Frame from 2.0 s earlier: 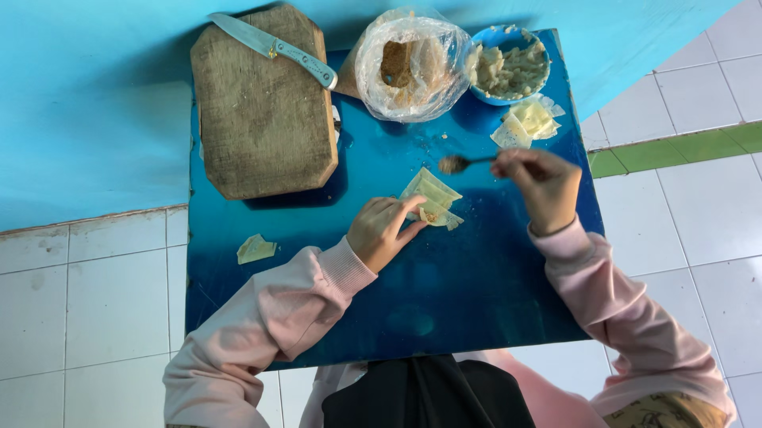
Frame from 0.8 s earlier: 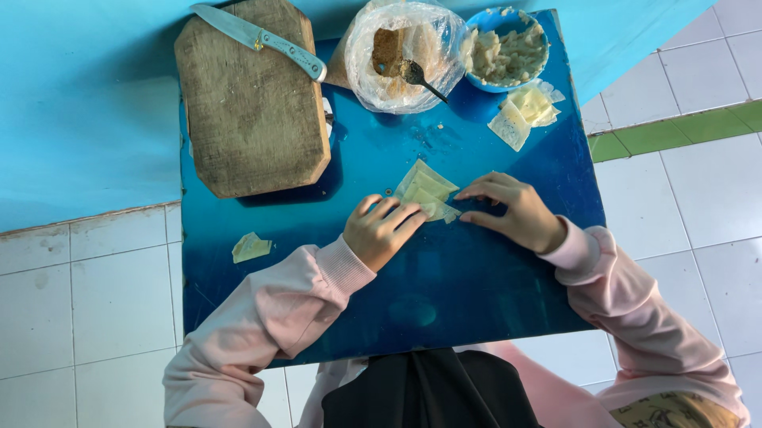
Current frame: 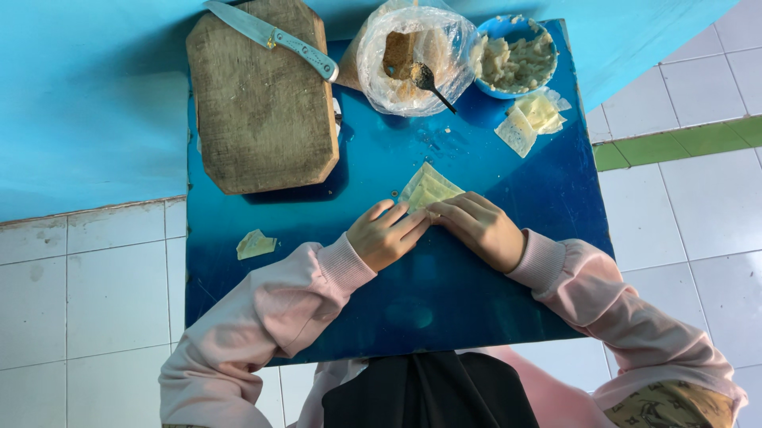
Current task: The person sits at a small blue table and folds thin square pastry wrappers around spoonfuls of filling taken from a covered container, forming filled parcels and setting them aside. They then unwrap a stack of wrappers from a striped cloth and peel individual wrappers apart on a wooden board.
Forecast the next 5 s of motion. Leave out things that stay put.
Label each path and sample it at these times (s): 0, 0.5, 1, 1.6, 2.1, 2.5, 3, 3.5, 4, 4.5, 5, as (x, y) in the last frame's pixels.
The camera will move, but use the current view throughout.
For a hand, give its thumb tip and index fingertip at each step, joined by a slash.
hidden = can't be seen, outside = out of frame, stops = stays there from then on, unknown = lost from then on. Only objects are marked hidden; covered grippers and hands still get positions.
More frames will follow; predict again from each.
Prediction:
left hand: (417, 231)/(427, 217) (416, 230)/(426, 219) (419, 231)/(429, 225) (415, 229)/(431, 221) (431, 224)/(424, 216) (430, 214)/(420, 213) (429, 213)/(421, 208) (425, 215)/(419, 211) (423, 213)/(410, 208) (425, 214)/(417, 208) (418, 207)/(412, 205)
right hand: (440, 225)/(435, 210) (445, 230)/(437, 217) (447, 231)/(438, 217) (461, 225)/(438, 213) (445, 216)/(443, 205) (448, 219)/(440, 208) (444, 220)/(437, 207) (442, 222)/(436, 210) (437, 217)/(435, 205) stops

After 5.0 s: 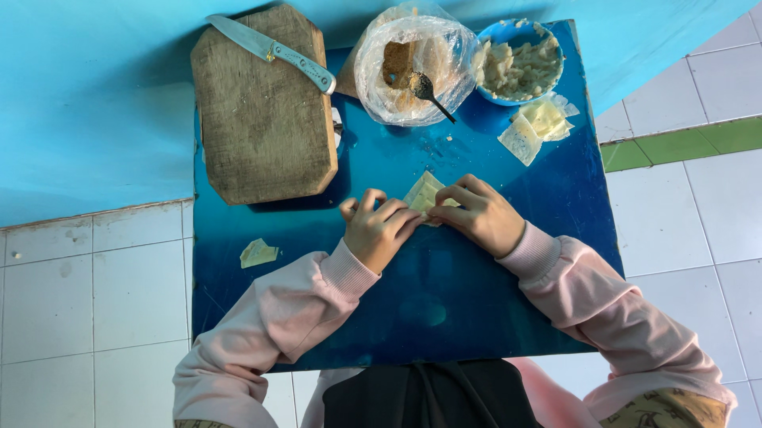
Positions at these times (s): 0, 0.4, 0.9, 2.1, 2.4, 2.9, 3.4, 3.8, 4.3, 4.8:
pale yellow pastry wrapper: (426, 206) (426, 200) (428, 197) (423, 189) (422, 189) (530, 360) hidden hidden hidden hidden
left hand: (420, 218)/(415, 216) (423, 213)/(418, 207) (427, 209)/(418, 205) (417, 191)/(414, 186) (413, 214)/(411, 199) (412, 216)/(405, 217) (412, 214)/(403, 216) (410, 215)/(403, 216) (413, 210)/(406, 212) (407, 221)/(403, 217)
right hand: (437, 225)/(430, 212) (436, 213)/(430, 203) (437, 206)/(432, 198) (434, 202)/(425, 187) (431, 192)/(430, 179) (549, 369)/(545, 360) (500, 286)/(491, 281) (492, 266)/(487, 257) (501, 265)/(500, 252) (519, 330)/(520, 310)

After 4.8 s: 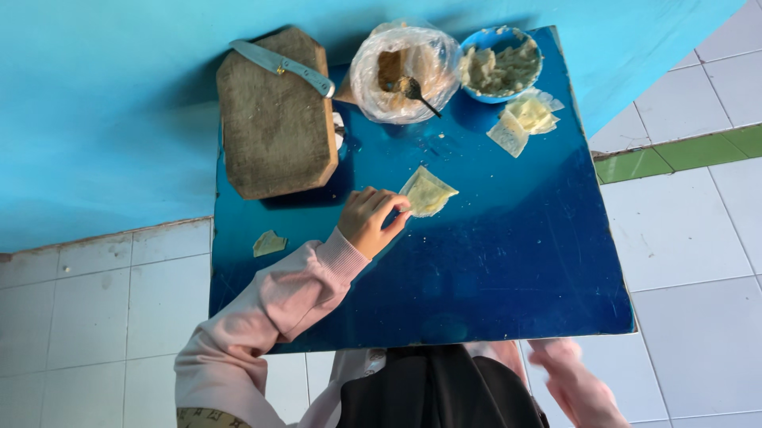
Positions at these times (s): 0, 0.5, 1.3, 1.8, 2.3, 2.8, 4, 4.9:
small black spoon: (419, 96) (419, 96) (417, 86) (389, 77) (404, 73) (431, 88) (447, 192) (397, 77)
right hand: (531, 333)/(531, 312) (546, 260)/(519, 237) (421, 94)/(423, 78) (395, 72)/(393, 69) (410, 56)/(403, 68) (449, 71)/(438, 83) (468, 185)/(454, 186) (397, 65)/(395, 62)

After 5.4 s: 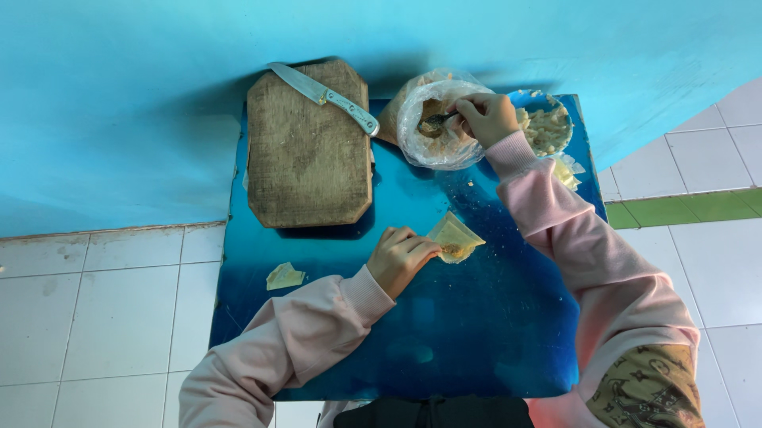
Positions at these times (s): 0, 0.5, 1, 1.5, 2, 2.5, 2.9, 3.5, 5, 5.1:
small black spoon: (445, 117) (472, 201) (465, 242) (467, 243) (453, 136) (438, 130) stops
left hand: (435, 257)/(436, 248) (436, 256)/(434, 249) (440, 255)/(435, 250) (441, 255)/(439, 248) (443, 253)/(446, 235) (441, 255)/(449, 244) (436, 261)/(445, 251) (438, 254)/(439, 247) (438, 260)/(437, 240) (439, 259)/(432, 240)
right hand: (457, 101)/(447, 110) (496, 186)/(481, 194) (478, 248)/(470, 240) (483, 252)/(473, 242) (461, 149)/(456, 137) (486, 234)/(478, 218) (477, 249)/(474, 239) (474, 250)/(470, 241) (466, 262)/(446, 253) (466, 262)/(446, 253)

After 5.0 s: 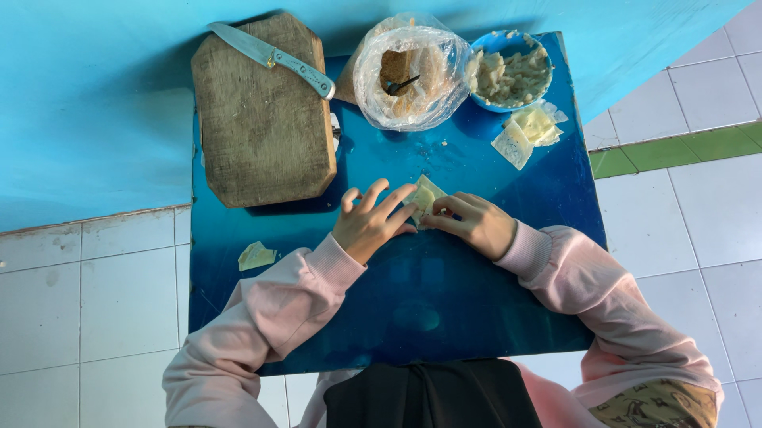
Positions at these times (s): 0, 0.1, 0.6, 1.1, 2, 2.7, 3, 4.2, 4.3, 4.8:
left hand: (415, 227)/(412, 206) (416, 226)/(408, 206) (406, 232)/(400, 205) (406, 245)/(408, 220) (405, 237)/(414, 218) (410, 233)/(419, 217) (405, 233)/(419, 217) (423, 215)/(418, 211) stops
right hand: (444, 227)/(421, 219) (443, 227)/(422, 219) (444, 227)/(421, 221) (444, 227)/(422, 221) (442, 224)/(425, 221) (446, 224)/(430, 215) (453, 222)/(435, 213) stops

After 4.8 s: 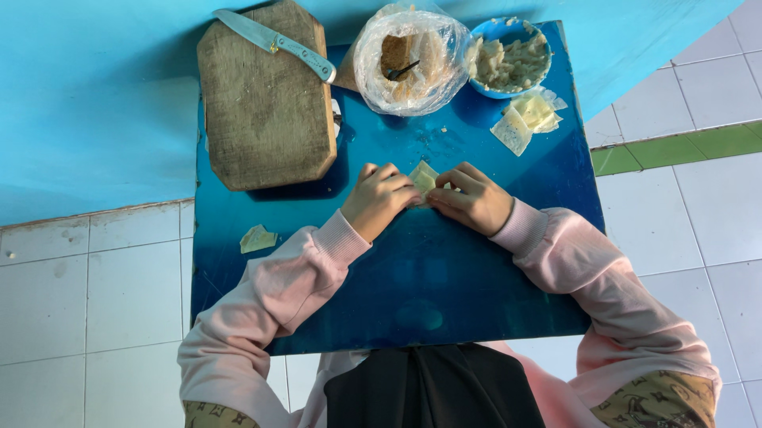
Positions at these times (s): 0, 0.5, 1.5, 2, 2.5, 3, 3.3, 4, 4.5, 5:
pale yellow pastry wrapper: (423, 187) (426, 185) (422, 185) (423, 180) (425, 177) (423, 172) (425, 170) (415, 162) (505, 309) hidden
left hand: (419, 203)/(416, 199) (423, 198)/(415, 196) (417, 195)/(410, 193) (417, 186)/(415, 184) (423, 188)/(416, 183) (422, 179)/(416, 175) (419, 178)/(415, 170) (403, 199)/(401, 168) (398, 212)/(396, 200) (400, 202)/(399, 200)
right hand: (436, 206)/(430, 194) (438, 196)/(433, 188) (436, 198)/(432, 187) (435, 185)/(429, 177) (433, 189)/(428, 178) (435, 183)/(428, 169) (433, 177)/(429, 164) (424, 165)/(422, 153) (527, 317)/(515, 298) (497, 286)/(486, 284)

